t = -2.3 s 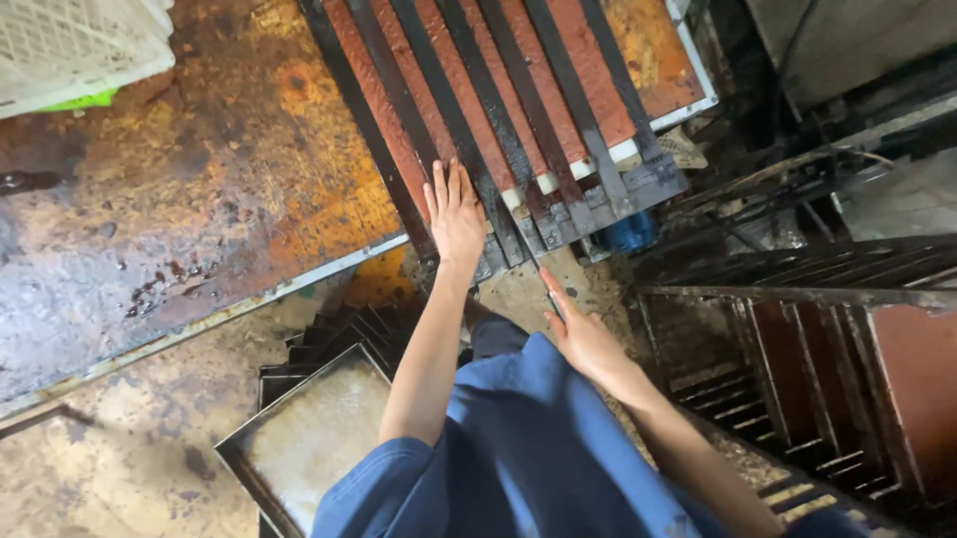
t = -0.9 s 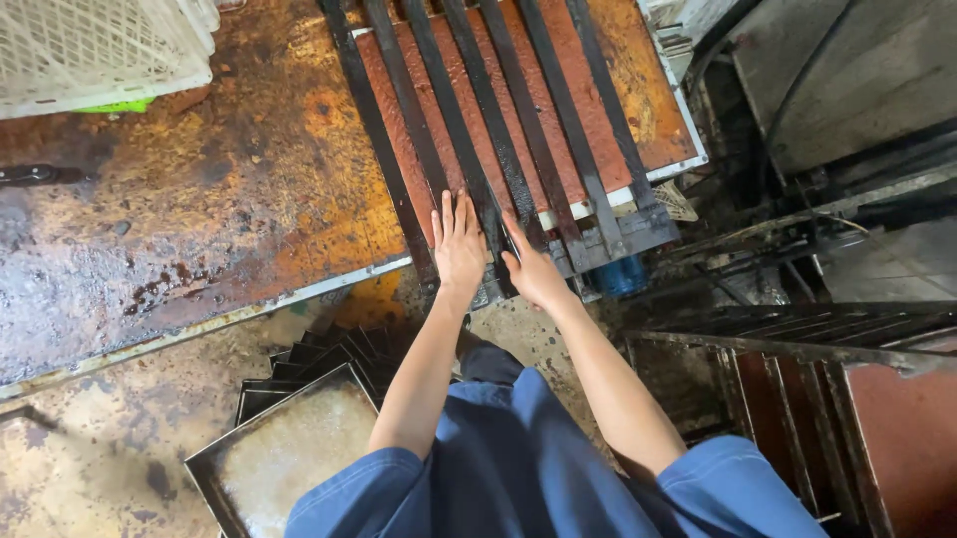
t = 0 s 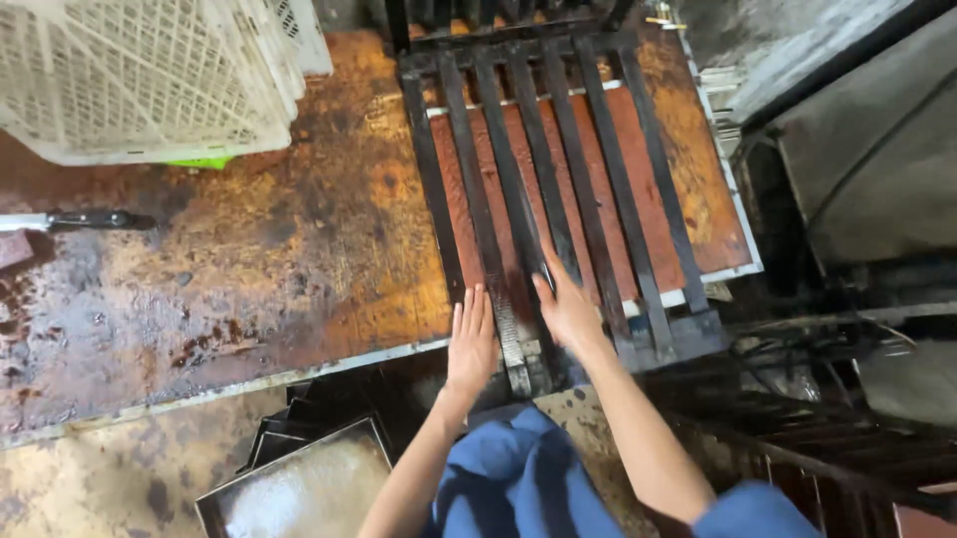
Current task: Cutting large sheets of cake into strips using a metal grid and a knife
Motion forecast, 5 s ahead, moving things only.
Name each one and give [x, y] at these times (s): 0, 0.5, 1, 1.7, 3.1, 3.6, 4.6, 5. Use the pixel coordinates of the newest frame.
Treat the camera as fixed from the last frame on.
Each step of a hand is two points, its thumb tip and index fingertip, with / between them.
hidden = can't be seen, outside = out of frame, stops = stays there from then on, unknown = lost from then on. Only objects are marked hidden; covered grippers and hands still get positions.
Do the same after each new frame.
black-handled long knife: [543, 266] [479, 154] [482, 169] [485, 190] [504, 281] [495, 230] [513, 309] [528, 368]
right hand: [532, 278]/[537, 235] [467, 183]/[468, 140] [470, 196]/[476, 155] [473, 214]/[482, 167] [498, 286]/[510, 282] [488, 236]/[495, 264] [504, 320]/[515, 353] [526, 400]/[540, 440]

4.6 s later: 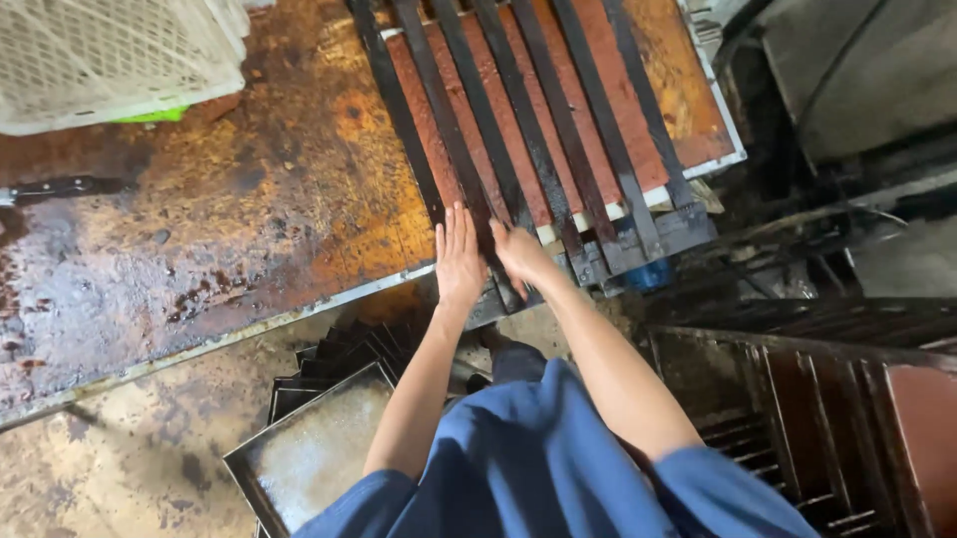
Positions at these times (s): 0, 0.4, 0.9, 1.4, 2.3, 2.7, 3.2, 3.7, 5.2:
black-handled long knife: [495, 221] [516, 276] [522, 280] [513, 261] [505, 254] [521, 273] [525, 284] [548, 321] [772, 150]
black metal grid with seven bars: [516, 117] [525, 125] [525, 126] [527, 128] [517, 126] [521, 122] [523, 116] [518, 112] outside
left hand: [481, 260]/[469, 215] [482, 258]/[470, 212] [481, 257]/[471, 211] [479, 256]/[470, 211] [478, 256]/[466, 211] [481, 253]/[469, 209] [484, 255]/[471, 211] [483, 252]/[472, 208] outside
right hand: [487, 231]/[504, 267] [518, 306]/[538, 346] [521, 295]/[534, 344] [516, 280]/[524, 325] [505, 275]/[518, 314] [524, 298]/[528, 330] [529, 308]/[544, 340] [558, 354]/[570, 385] [757, 204]/[757, 201]

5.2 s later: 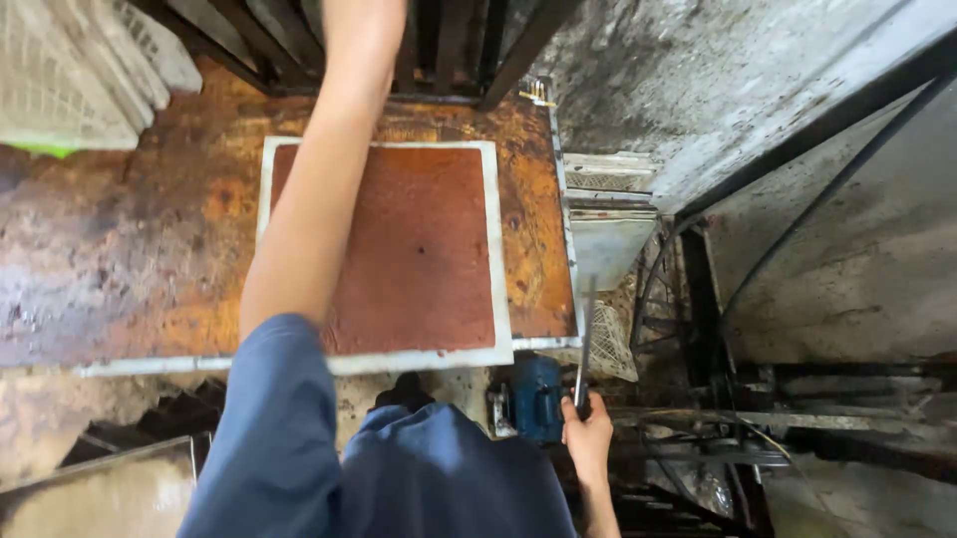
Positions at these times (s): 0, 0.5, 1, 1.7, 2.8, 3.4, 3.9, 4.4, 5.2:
black-handled long knife: [585, 351] [547, 247] [544, 257] stops
black metal grid with seven bars: [386, 33] [378, 26] [378, 26] [378, 26] [378, 26] [378, 26] outside outside [352, 52]
black metal grid with six bars: hidden hidden hidden hidden hidden hidden outside [621, 2] [403, 253]
left hand: [406, 4]/outside [334, 58]/[314, 18] [280, 346]/[245, 342] [346, 357]/[364, 362] [283, 225]/[285, 234] outside outside outside [252, 302]/[258, 307]
right hand: [567, 398]/[571, 395] [534, 310]/[542, 293] [502, 322]/[502, 308] [478, 224]/[498, 229] [396, 358]/[395, 364] outside outside [834, 94]/[834, 117] [550, 360]/[537, 354]

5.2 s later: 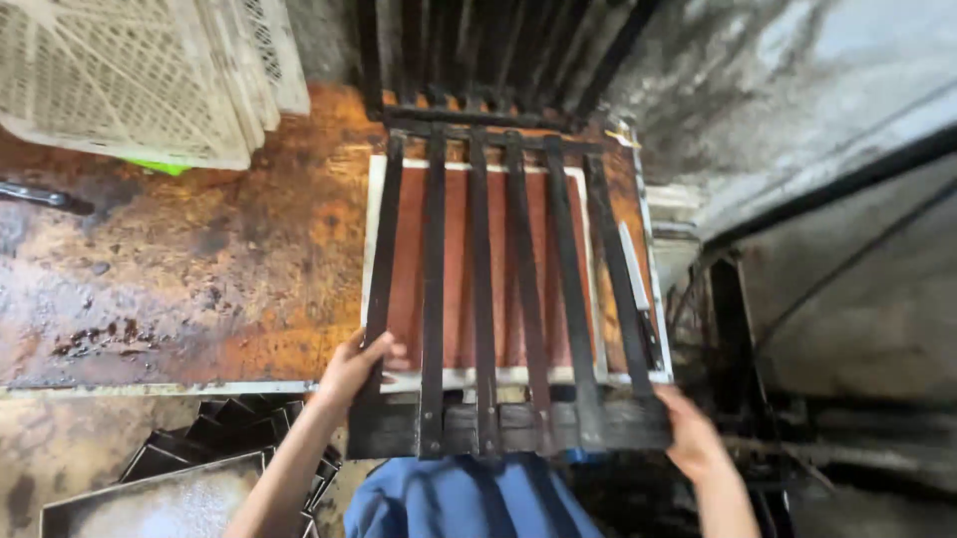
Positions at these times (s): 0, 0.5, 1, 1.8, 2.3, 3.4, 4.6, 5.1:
black-handled long knife: [640, 294] [640, 294] [640, 294] [635, 296] [599, 268] [548, 231] [551, 260] [557, 315]
black metal grid with six bars: [505, 284] [479, 285] [477, 289] [477, 288] [477, 291] [464, 293] [467, 281] [476, 286]
left hand: [391, 334]/[391, 339] [376, 360]/[358, 355] [371, 383]/[335, 341] [401, 344]/[389, 301] [525, 375]/[527, 329] stops
right hand: [658, 394]/[642, 388] [592, 384]/[597, 394] [592, 383]/[599, 393] [625, 360]/[646, 355] [597, 292]/[607, 277] [541, 257]/[553, 221] [544, 285]/[556, 245] [554, 329]/[563, 289]

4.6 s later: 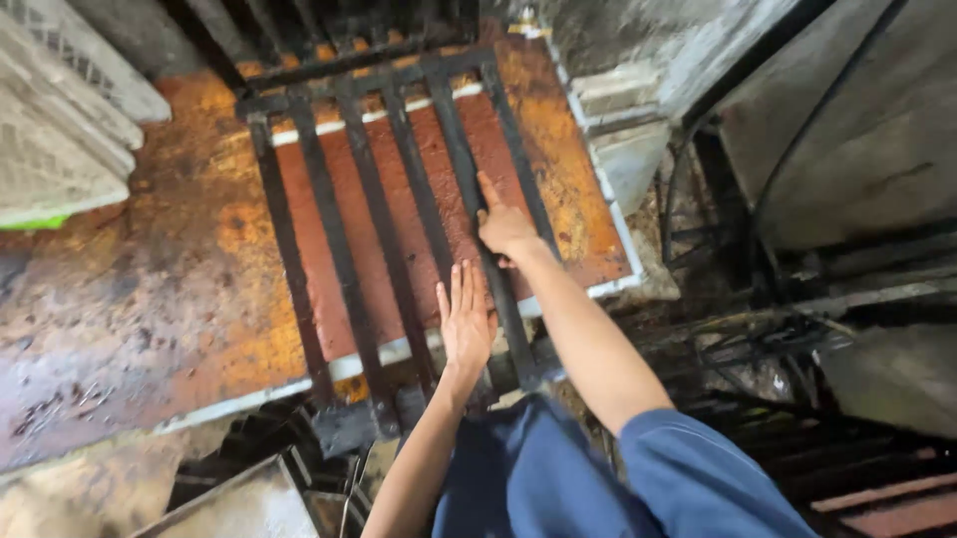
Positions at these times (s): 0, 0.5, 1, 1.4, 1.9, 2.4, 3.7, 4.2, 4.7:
black-handled long knife: [480, 187] [501, 245] [506, 244] [512, 270] [523, 303] [535, 342] [432, 153] [429, 147] [425, 156]
left hand: [493, 317]/[475, 269] [495, 316]/[479, 269] [498, 316]/[480, 269] [496, 317]/[479, 267] [498, 314]/[478, 268] [498, 315]/[478, 268] [453, 333]/[429, 287] stops
right hand: [471, 217]/[473, 169] [493, 261]/[494, 215] [502, 260]/[523, 254] [500, 296]/[525, 303] [510, 331]/[532, 342] [525, 365]/[544, 380] [408, 177]/[432, 202] [395, 150]/[427, 180] [398, 160]/[422, 193]

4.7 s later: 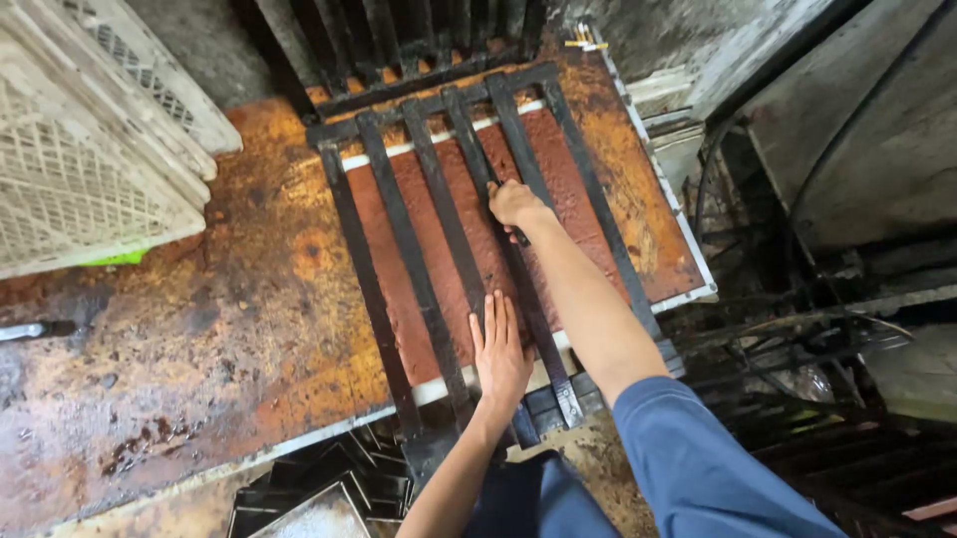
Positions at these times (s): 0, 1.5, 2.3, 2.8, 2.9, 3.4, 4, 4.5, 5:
black-handled long knife: [492, 176] [549, 320] [579, 393] [583, 405] [577, 384] [527, 253] [493, 193] [450, 185] [457, 208]
left hand: [531, 350]/[507, 300] [526, 346]/[507, 298] [529, 342]/[505, 297] [530, 341]/[506, 299] [530, 344]/[506, 303] [533, 351]/[507, 305] [492, 374]/[475, 322] [489, 368]/[472, 320] [485, 368]/[471, 321]
right hand: [479, 183]/[498, 214] [545, 330]/[556, 355] [576, 413]/[591, 438] [579, 425]/[594, 446] [574, 405]/[588, 427] [521, 263]/[533, 290] [486, 201]/[502, 204] [439, 192]/[461, 210] [448, 217]/[462, 221]

